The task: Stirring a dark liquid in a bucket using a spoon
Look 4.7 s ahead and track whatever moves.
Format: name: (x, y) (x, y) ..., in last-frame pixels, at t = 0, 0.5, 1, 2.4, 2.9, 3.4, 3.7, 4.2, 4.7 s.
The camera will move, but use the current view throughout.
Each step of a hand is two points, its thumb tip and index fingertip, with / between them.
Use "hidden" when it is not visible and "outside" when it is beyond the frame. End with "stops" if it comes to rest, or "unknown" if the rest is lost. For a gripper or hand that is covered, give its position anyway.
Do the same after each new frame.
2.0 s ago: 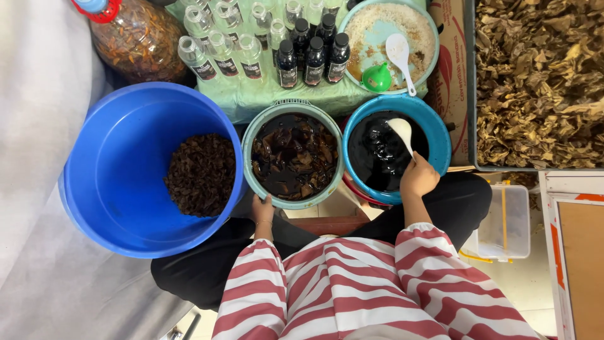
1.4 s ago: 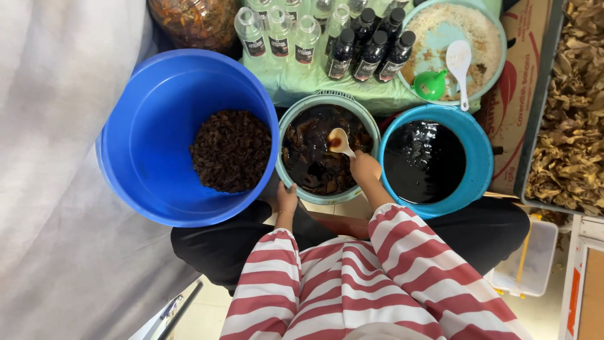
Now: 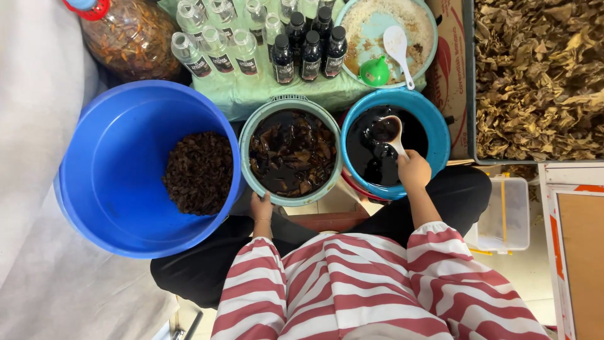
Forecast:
white plastic ladle with brown stains: (394, 135) (369, 117) (303, 146) (298, 143) (301, 151) (303, 139) (339, 128) (394, 136) (316, 131)
right hand: (400, 156)/(403, 154) (383, 143)/(381, 139) (315, 157)/(321, 154) (311, 156)/(317, 153) (312, 160)/(317, 157) (321, 152)/(322, 152) (358, 145)/(358, 145) (399, 159)/(402, 155) (331, 152)/(335, 144)

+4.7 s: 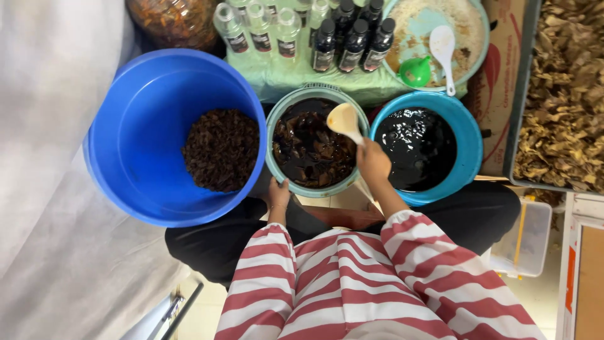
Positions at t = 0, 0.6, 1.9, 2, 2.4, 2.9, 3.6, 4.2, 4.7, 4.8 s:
white plastic ladle with brown stains: (346, 123) (328, 138) (418, 144) (425, 145) (418, 121) (327, 140) (331, 137) (370, 129) (423, 147) (427, 145)
right hand: (359, 146)/(363, 139) (338, 152)/(346, 150) (418, 167)/(420, 163) (421, 169)/(425, 163) (416, 157)/(421, 141) (339, 154)/(344, 149) (345, 151)/(349, 149) (385, 150)/(385, 147) (426, 168)/(429, 165) (429, 172)/(431, 165)

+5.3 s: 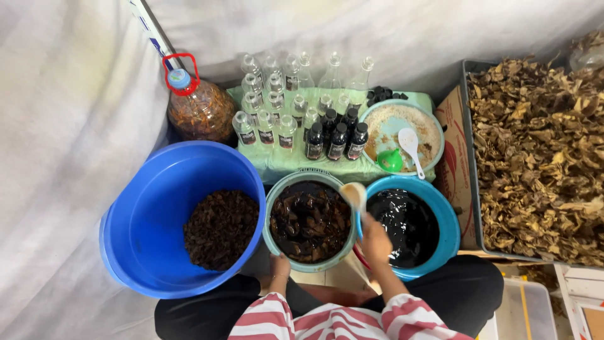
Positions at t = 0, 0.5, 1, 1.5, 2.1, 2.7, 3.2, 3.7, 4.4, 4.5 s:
white plastic ladle with brown stains: (356, 198) (319, 216) (324, 211) (367, 200) (410, 213) (320, 217) (323, 221) (329, 212) (401, 212) (405, 213)
left hand: (281, 250)/(273, 252) (283, 257)/(283, 262) (283, 253)/(274, 256) stops
right hand: (364, 229)/(363, 216) (329, 227)/(332, 224) (337, 225)/(337, 223) (379, 222)/(379, 219) (413, 240)/(415, 231) (330, 230)/(334, 226) (330, 228)/(337, 230) (343, 226)/(345, 223) (405, 230)/(408, 230) (407, 235)/(410, 231)

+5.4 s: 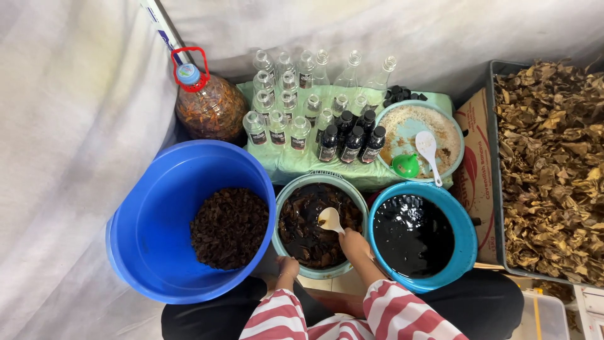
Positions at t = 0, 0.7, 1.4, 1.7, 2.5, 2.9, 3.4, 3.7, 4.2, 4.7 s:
white plastic ladle with brown stains: (331, 221) (338, 216) (398, 214) (418, 225) (332, 223) (335, 224) (336, 219) (345, 213) (405, 212) (422, 214)
right hand: (348, 246)/(348, 238) (349, 231)/(353, 233) (405, 235)/(408, 238) (422, 247)/(421, 249) (342, 235)/(348, 240) (342, 232)/(347, 237) (347, 235)/(354, 241) (357, 231)/(363, 236) (412, 234)/(413, 243) (421, 245)/(426, 232)

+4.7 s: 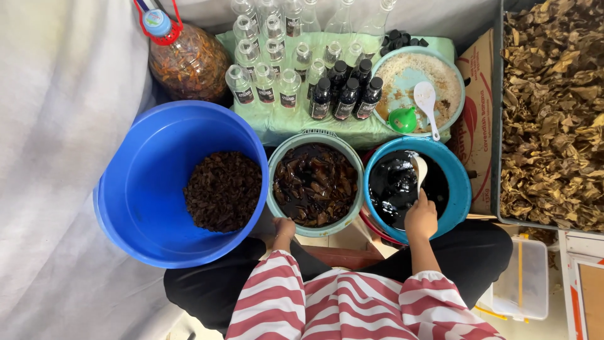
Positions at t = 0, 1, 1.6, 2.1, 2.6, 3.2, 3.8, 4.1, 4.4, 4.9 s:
white plastic ladle with brown stains: (419, 172) (329, 181) (345, 169) (402, 175) (410, 165) (326, 183) (329, 179) (340, 173) (381, 173) (408, 180)
right hand: (417, 203)/(422, 190) (341, 193)/(344, 194) (359, 188)/(357, 191) (411, 197)/(407, 199) (409, 199)/(413, 184) (339, 196)/(345, 199) (345, 194)/(346, 194) (360, 191)/(360, 190) (396, 195)/(395, 194) (415, 206)/(417, 202)

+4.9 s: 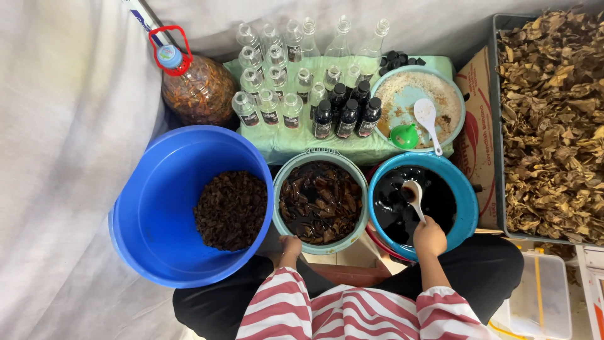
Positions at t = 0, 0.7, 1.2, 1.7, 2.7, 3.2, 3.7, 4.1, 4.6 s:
white plastic ladle with brown stains: (413, 195) (325, 193) (331, 196) (335, 193) (415, 195) (342, 189) (332, 199) (333, 196) (356, 185)
right hand: (422, 222)/(423, 217) (341, 211)/(343, 207) (344, 210)/(350, 212) (352, 211)/(354, 209) (426, 224)/(425, 218) (357, 208)/(360, 202) (343, 210)/(350, 210) (349, 209)/(353, 208) (375, 205)/(376, 203)

